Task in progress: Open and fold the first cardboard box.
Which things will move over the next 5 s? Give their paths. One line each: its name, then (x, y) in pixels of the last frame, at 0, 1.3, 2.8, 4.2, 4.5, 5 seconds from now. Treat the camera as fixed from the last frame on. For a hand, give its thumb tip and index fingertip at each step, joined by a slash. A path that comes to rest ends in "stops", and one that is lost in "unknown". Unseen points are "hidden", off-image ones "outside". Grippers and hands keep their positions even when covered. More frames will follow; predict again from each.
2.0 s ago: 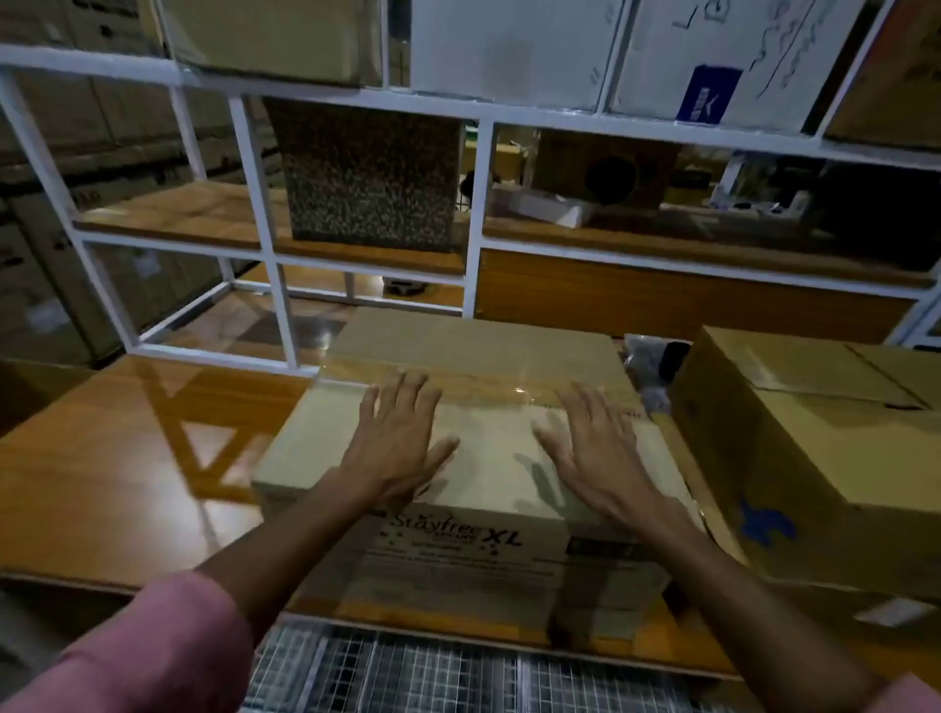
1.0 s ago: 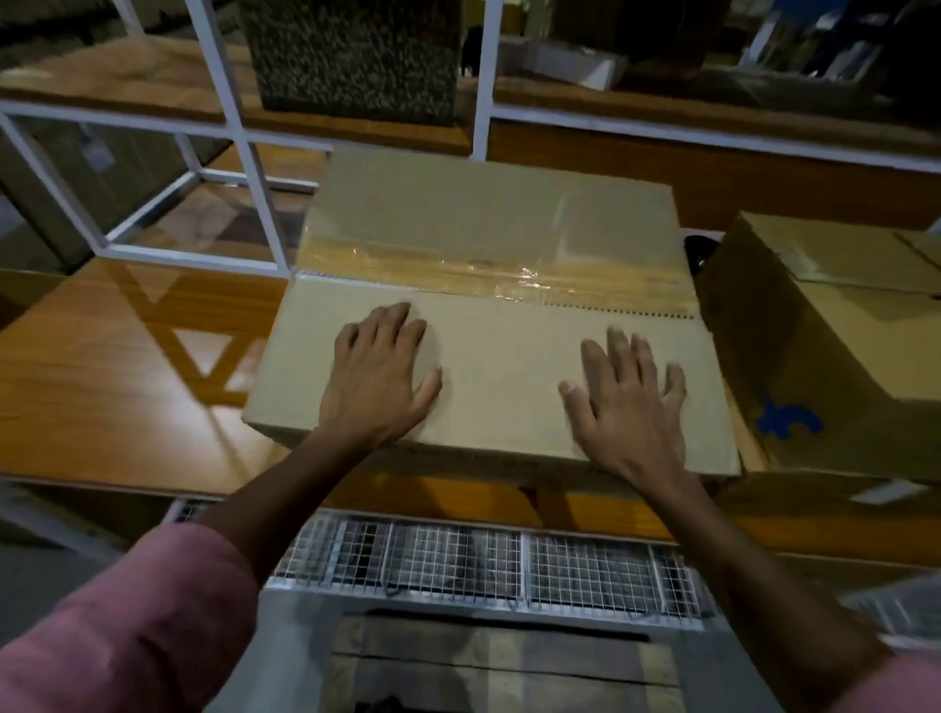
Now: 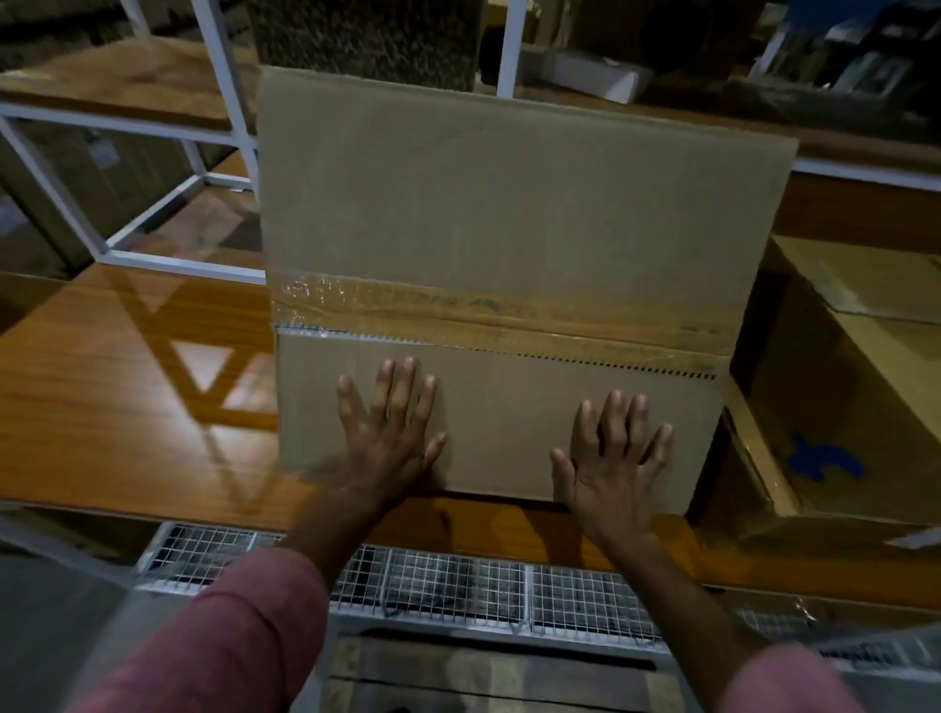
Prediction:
large Stayfree cardboard box: (507, 301) (501, 383) (465, 443) (449, 418) (452, 462) (494, 528)
left hand: (440, 431)/(420, 368) (445, 205)/(428, 203) (391, 465)/(372, 448) (364, 243)/(342, 225) (435, 201)/(376, 253) (435, 449)/(429, 456)
right hand: (561, 447)/(595, 399) (659, 245)/(664, 229) (537, 480)/(544, 458) (462, 226)/(477, 259) (532, 264)/(531, 301) (546, 490)/(523, 468)

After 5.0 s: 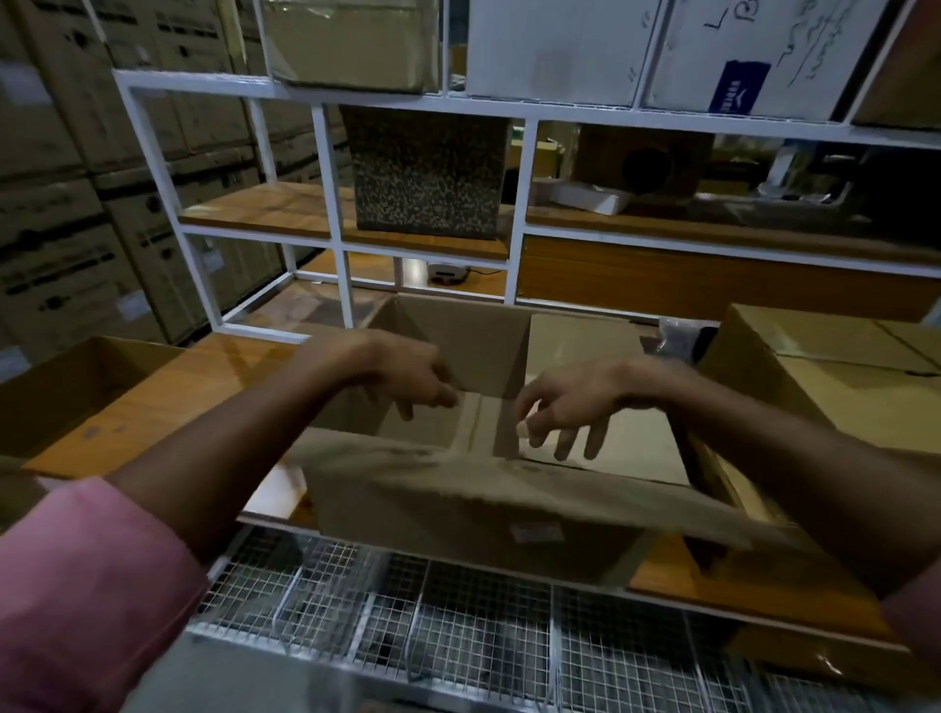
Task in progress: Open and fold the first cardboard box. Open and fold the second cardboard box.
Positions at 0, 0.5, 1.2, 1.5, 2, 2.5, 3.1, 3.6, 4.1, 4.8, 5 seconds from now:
large Stayfree cardboard box: (493, 441) (481, 442) (463, 422) (460, 423) (434, 412) (413, 433) (438, 437) (413, 425) stops
yellow-brown Flipkart cardboard box: (831, 390) (831, 390) (831, 390) (831, 390) (831, 390) (831, 390) (831, 390) (831, 390) (831, 390) outside outside
left hand: (460, 395)/(456, 403) (481, 477)/(450, 472) (446, 465)/(437, 454) (443, 466)/(431, 449) (405, 461)/(383, 453) (412, 478)/(402, 455) (437, 492)/(427, 485) (573, 456)/(544, 435) (786, 398)/(759, 358) (864, 363)/(807, 338) (854, 354)/(791, 332)
right hand: (527, 428)/(516, 425) (495, 478)/(497, 471) (433, 415)/(446, 414) (428, 416)/(462, 401) (534, 430)/(563, 393) (535, 444)/(556, 458) (574, 513)/(600, 512) (622, 477)/(639, 436) (838, 379)/(856, 358) outside outside

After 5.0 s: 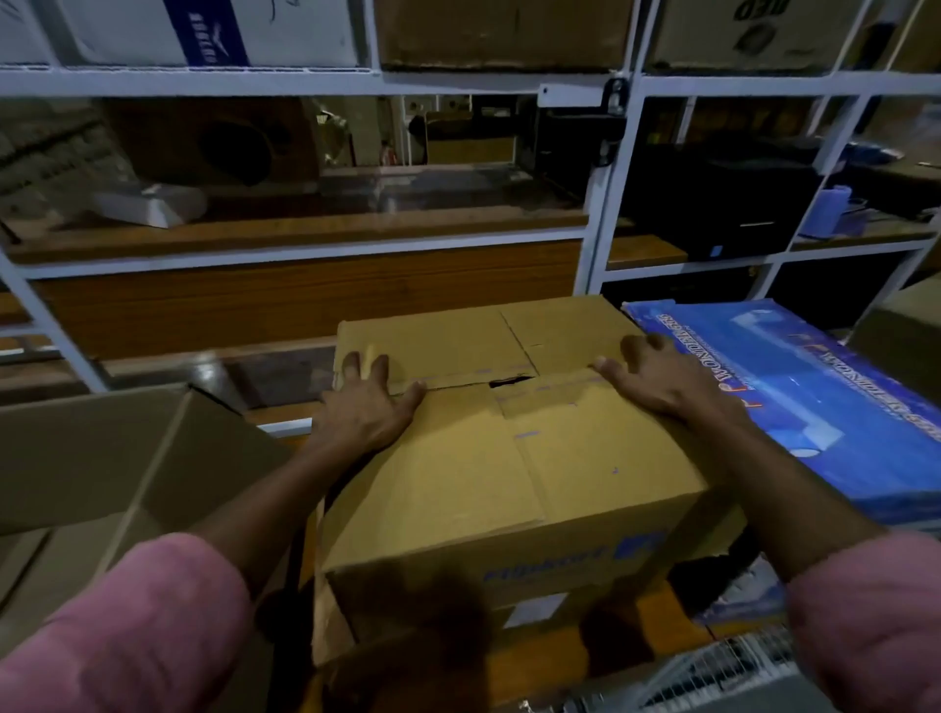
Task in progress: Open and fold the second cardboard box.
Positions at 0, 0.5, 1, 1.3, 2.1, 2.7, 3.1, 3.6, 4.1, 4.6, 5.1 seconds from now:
yellow-brown Flipkart cardboard box: (515, 448) (484, 321) (456, 375) (449, 378) (457, 337) (446, 472) (450, 479) (445, 457) (449, 446) (450, 459) (422, 530)
left hand: (425, 381)/(383, 356) (379, 336)/(308, 259) (316, 394)/(211, 295) (324, 333)/(225, 193) (292, 424)/(217, 374) (308, 623)/(282, 572) (376, 636)/(366, 561) (346, 461)/(319, 401) (297, 465)/(283, 458) (324, 390)/(294, 346) (273, 381)/(220, 452)
right hand: (595, 358)/(624, 344) (598, 315)/(647, 257) (584, 389)/(655, 317) (585, 316)/(658, 187) (622, 392)/(692, 371) (560, 540)/(602, 509) (457, 495)/(453, 489) (420, 463)/(418, 440) (398, 420)/(410, 401) (395, 312)/(409, 319) (393, 395)/(390, 394)

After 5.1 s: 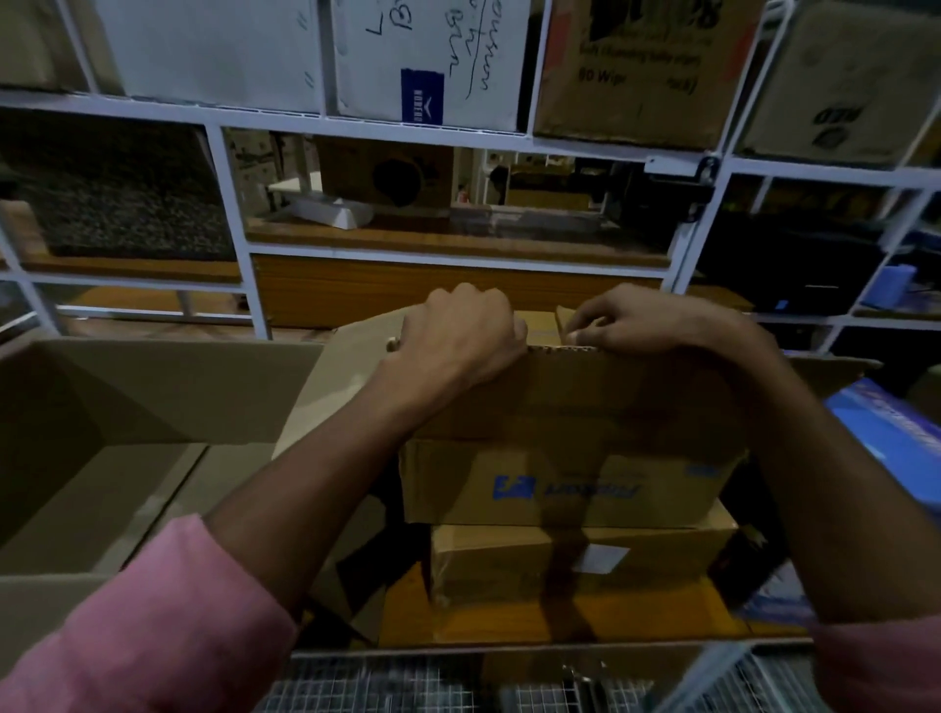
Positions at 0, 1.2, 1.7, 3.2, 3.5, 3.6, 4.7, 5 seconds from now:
yellow-brown Flipkart cardboard box: (566, 426) (553, 433) (552, 442) (541, 489) (544, 480) (544, 480) (535, 411) (535, 412)
left hand: (516, 305)/(491, 335) (517, 454)/(506, 452) (556, 423)/(539, 444) (530, 483)/(499, 491) (511, 446)/(491, 443) (508, 462)/(492, 451) (506, 362)/(497, 319) (507, 363)/(501, 318)
right hand: (564, 335)/(556, 337) (544, 409)/(573, 390) (656, 388)/(697, 375) (606, 473)/(603, 494) (574, 446)/(584, 453) (562, 450)/(567, 447) (533, 352)/(536, 309) (538, 362)/(538, 317)

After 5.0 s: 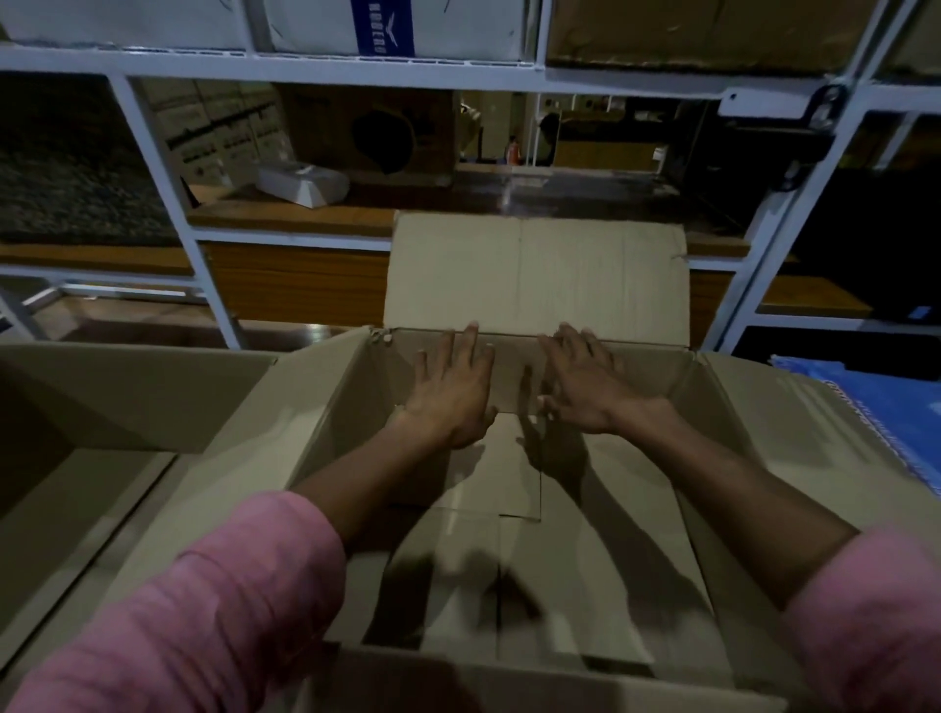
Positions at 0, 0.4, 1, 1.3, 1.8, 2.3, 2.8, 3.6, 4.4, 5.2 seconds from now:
yellow-brown Flipkart cardboard box: (529, 470) (506, 543) (498, 596) (524, 587) (537, 556) (506, 524) outside outside outside outside
left hand: (494, 402)/(490, 337) (456, 480)/(451, 404) outside/(358, 634) outside/(307, 632) (374, 698)/(312, 661) outside/(168, 683) outside outside outside outside
right hand: (539, 399)/(544, 334) (512, 479)/(521, 414) outside/(651, 663) outside/(780, 689) outside/(764, 684) outside (317, 672)/(402, 636) outside outside outside/(46, 544)

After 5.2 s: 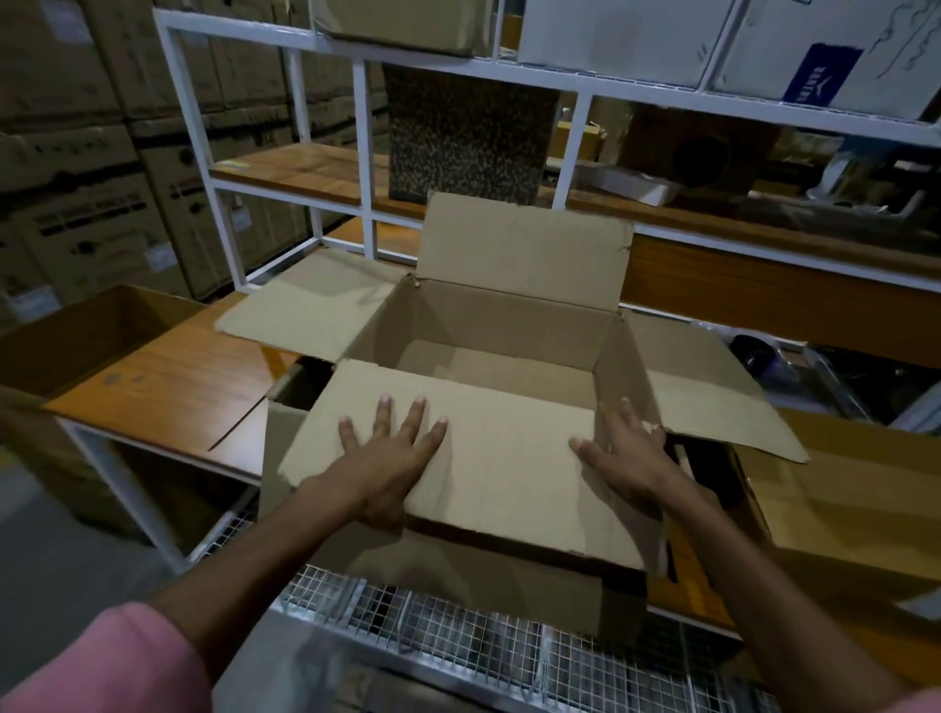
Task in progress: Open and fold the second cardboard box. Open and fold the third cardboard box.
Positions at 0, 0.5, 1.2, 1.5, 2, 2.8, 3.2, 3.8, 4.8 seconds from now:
yellow-brown Flipkart cardboard box: (493, 397) (487, 379) (495, 375) (495, 368) (450, 358) stops
small taped brown cardboard box: (845, 507) (845, 507) (845, 507) (845, 507) (845, 507) (845, 507) (860, 519) (824, 494) (876, 470)
left hand: (402, 525)/(440, 416) (413, 443)/(417, 432) (430, 441)/(431, 428) (510, 466)/(530, 414) (689, 448)/(693, 393) (898, 520)/(871, 465) (843, 476)/(798, 444) (771, 416)/(733, 395) (829, 484)/(806, 409)
right hand: (572, 436)/(599, 404) (545, 446)/(561, 474) (595, 427)/(608, 476) (595, 421)/(602, 456) (729, 420)/(731, 398) outside outside (934, 457)/outside outside

